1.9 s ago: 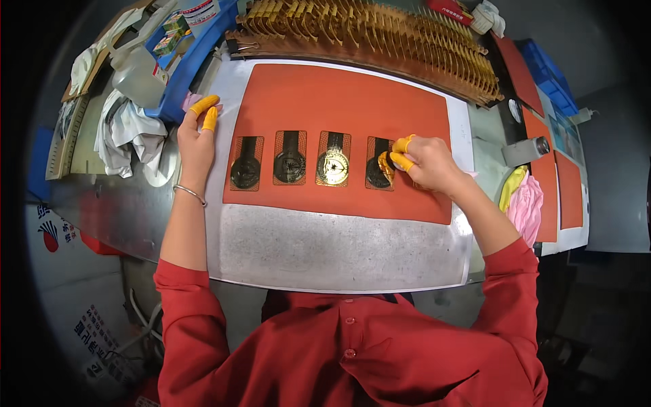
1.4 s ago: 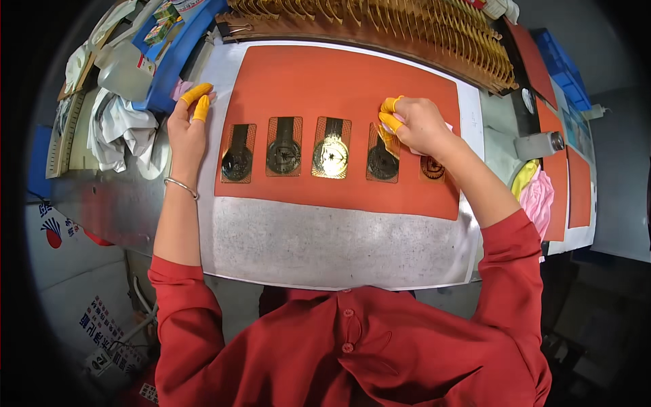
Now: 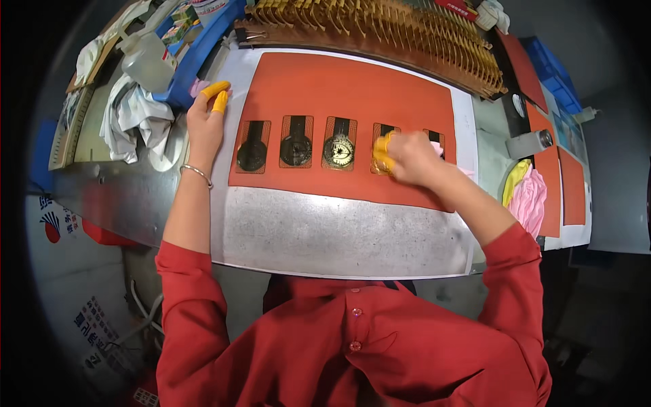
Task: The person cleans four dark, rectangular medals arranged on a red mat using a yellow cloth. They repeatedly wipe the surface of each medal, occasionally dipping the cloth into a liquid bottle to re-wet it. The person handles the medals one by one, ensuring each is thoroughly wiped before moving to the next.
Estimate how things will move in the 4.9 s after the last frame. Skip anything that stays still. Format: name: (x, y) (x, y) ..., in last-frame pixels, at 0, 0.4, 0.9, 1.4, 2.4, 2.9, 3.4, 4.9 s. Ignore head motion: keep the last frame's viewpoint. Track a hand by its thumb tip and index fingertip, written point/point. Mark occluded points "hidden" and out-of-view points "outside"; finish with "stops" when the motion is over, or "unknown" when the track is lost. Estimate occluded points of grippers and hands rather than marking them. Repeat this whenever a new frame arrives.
pink wiping cloth wad: (435, 150) (435, 128) (423, 146) (450, 171) (194, 29) (190, 29) (360, 33) (436, 152)
left hand: (221, 96)/(224, 84) (224, 94)/(227, 84) (221, 95)/(224, 85) (203, 86)/(203, 73) (177, 61)/(149, 63) (173, 63)/(150, 67) (158, 73)/(134, 76) (210, 105)/(210, 96)
right hand: (381, 156)/(388, 152) (378, 131)/(380, 127) (375, 162)/(377, 158) (381, 179)/(381, 175) outside outside outside (424, 151)/(428, 153)

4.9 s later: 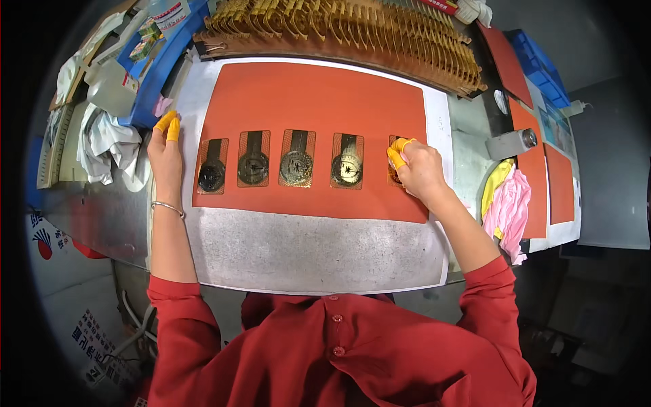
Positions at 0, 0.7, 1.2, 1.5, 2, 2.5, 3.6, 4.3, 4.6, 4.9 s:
pink wiping cloth wad: (406, 158) hidden hidden hidden (460, 185) hidden hidden (472, 167) (465, 169) (466, 172)
right hand: (392, 157)/(398, 158) (391, 160)/(393, 158) (393, 168)/(395, 166) (390, 175)/(394, 172) (391, 170)/(395, 168) (398, 172)/(399, 169) (398, 161)/(400, 156) (401, 151)/(402, 147) (400, 164)/(400, 162) (403, 153)/(403, 149)

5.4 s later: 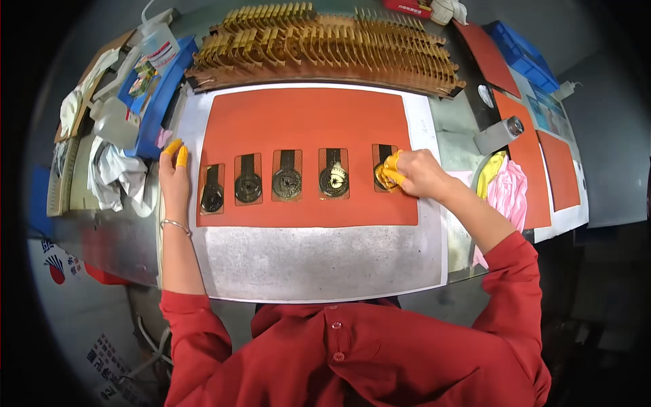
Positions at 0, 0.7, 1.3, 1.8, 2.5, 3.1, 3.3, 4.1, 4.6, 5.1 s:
pink wiping cloth wad: (458, 177) hidden hidden (457, 188) (411, 170) (167, 96) (150, 91) (171, 85) (431, 193) (450, 186)
left hand: (182, 151)/(180, 143) (182, 148)/(180, 139) (181, 149)/(179, 138) (182, 149)/(179, 140) (178, 149)/(174, 139) (136, 125)/(109, 127) (141, 115)/(121, 118) (135, 122)/(120, 126) (165, 158)/(151, 144) (177, 157)/(173, 149)
right hand: (391, 168)/(393, 164) (396, 172)/(397, 169) (399, 171)/(402, 168) (390, 181)/(392, 180) (395, 169)/(394, 166) (146, 51)/(140, 61) (133, 48)/(126, 58) (154, 23)/(145, 42) (412, 180)/(412, 181) (398, 186)/(398, 184)

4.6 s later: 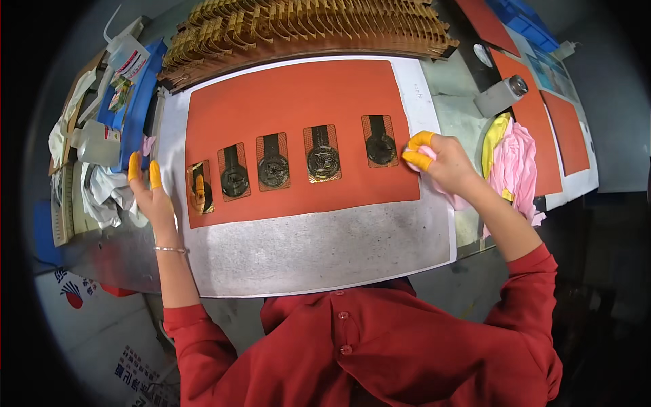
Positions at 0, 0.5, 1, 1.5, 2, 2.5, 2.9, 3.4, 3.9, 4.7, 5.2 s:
pink wiping cloth wad: (431, 163) (452, 153) (453, 149) (454, 130) (455, 131) (458, 136) (457, 140) (456, 130) (470, 147) (472, 169) (463, 127)
left hand: (151, 166)/(135, 155) (164, 162)/(159, 154) (165, 163)/(162, 154) (170, 164)/(166, 154) stops
right hand: (409, 151)/(409, 151) (396, 158)/(395, 155) (386, 161)/(390, 156) (386, 133)/(390, 129) (382, 116)/(385, 114) (381, 115)/(387, 110) (384, 119)/(387, 115) (387, 134)/(389, 130) (396, 140)/(396, 137) (396, 159)/(395, 153) (378, 114)/(377, 110)

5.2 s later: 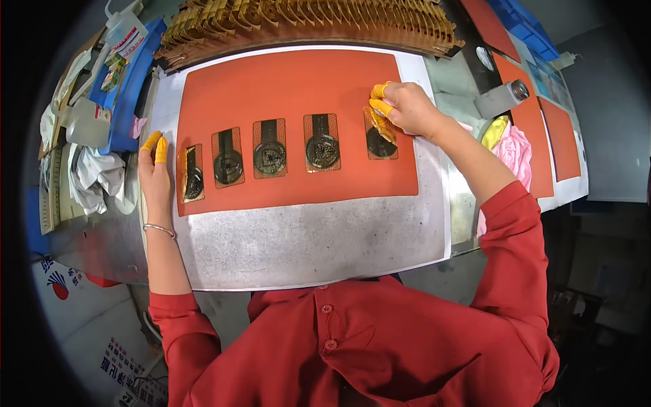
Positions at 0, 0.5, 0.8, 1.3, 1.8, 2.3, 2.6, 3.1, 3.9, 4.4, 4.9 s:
pink wiping cloth wad: (463, 127) (465, 141) (466, 150) (467, 165) (455, 158) (420, 128) (397, 111) (366, 117) (313, 115) (255, 122) (324, 226)
left hand: (160, 145)/(159, 135) (163, 145)/(160, 136) (165, 143)/(161, 134) (166, 145)/(162, 135) (162, 147)/(160, 137) (170, 143)/(163, 133) (171, 142)/(166, 133) (174, 142)/(168, 133) (175, 139)/(177, 132) (154, 140)/(157, 129) (209, 211)/(192, 142)
right hand: (378, 108)/(378, 103) (374, 112)/(377, 110) (373, 135)/(377, 131) (402, 160)/(403, 156) (380, 158)/(383, 153) (369, 165)/(374, 163) (332, 120)/(337, 115) (301, 142)/(310, 136) (242, 132)/(247, 129) (204, 153)/(208, 149) (303, 227)/(306, 225)

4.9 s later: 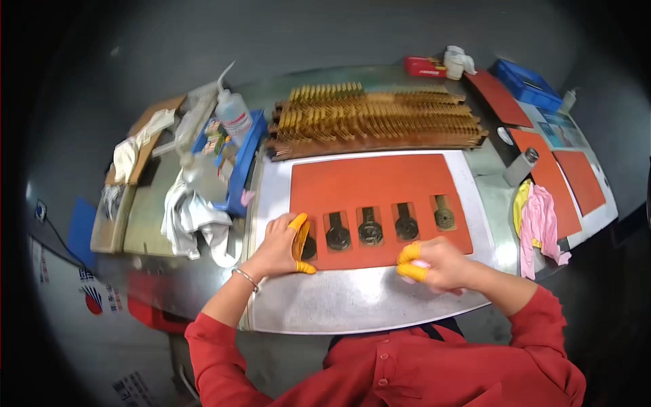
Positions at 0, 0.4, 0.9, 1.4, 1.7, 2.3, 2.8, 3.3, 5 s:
pink wiping cloth wad: (419, 270) (496, 242) (489, 234) (491, 231) (493, 228) (491, 231) (482, 193) (441, 190) (494, 217)
rectangular gold medal plate: (307, 240) (307, 247) (364, 85) hidden hidden hidden hidden hidden hidden
left hand: (313, 271)/(304, 216) (313, 272)/(304, 222) (364, 94)/(357, 65) (366, 95)/(371, 75) (438, 218)/(436, 169) (434, 237)/(432, 192) (447, 277)/(443, 249) (449, 277)/(442, 250) (446, 239)/(434, 199)
right hand: (406, 271)/(405, 271) (480, 211)/(479, 214) (476, 211)/(476, 212) (479, 205)/(477, 209) (481, 198)/(480, 199) (479, 202)/(478, 203) (444, 200)/(440, 200) (435, 193)/(432, 189) (497, 189)/(496, 195)

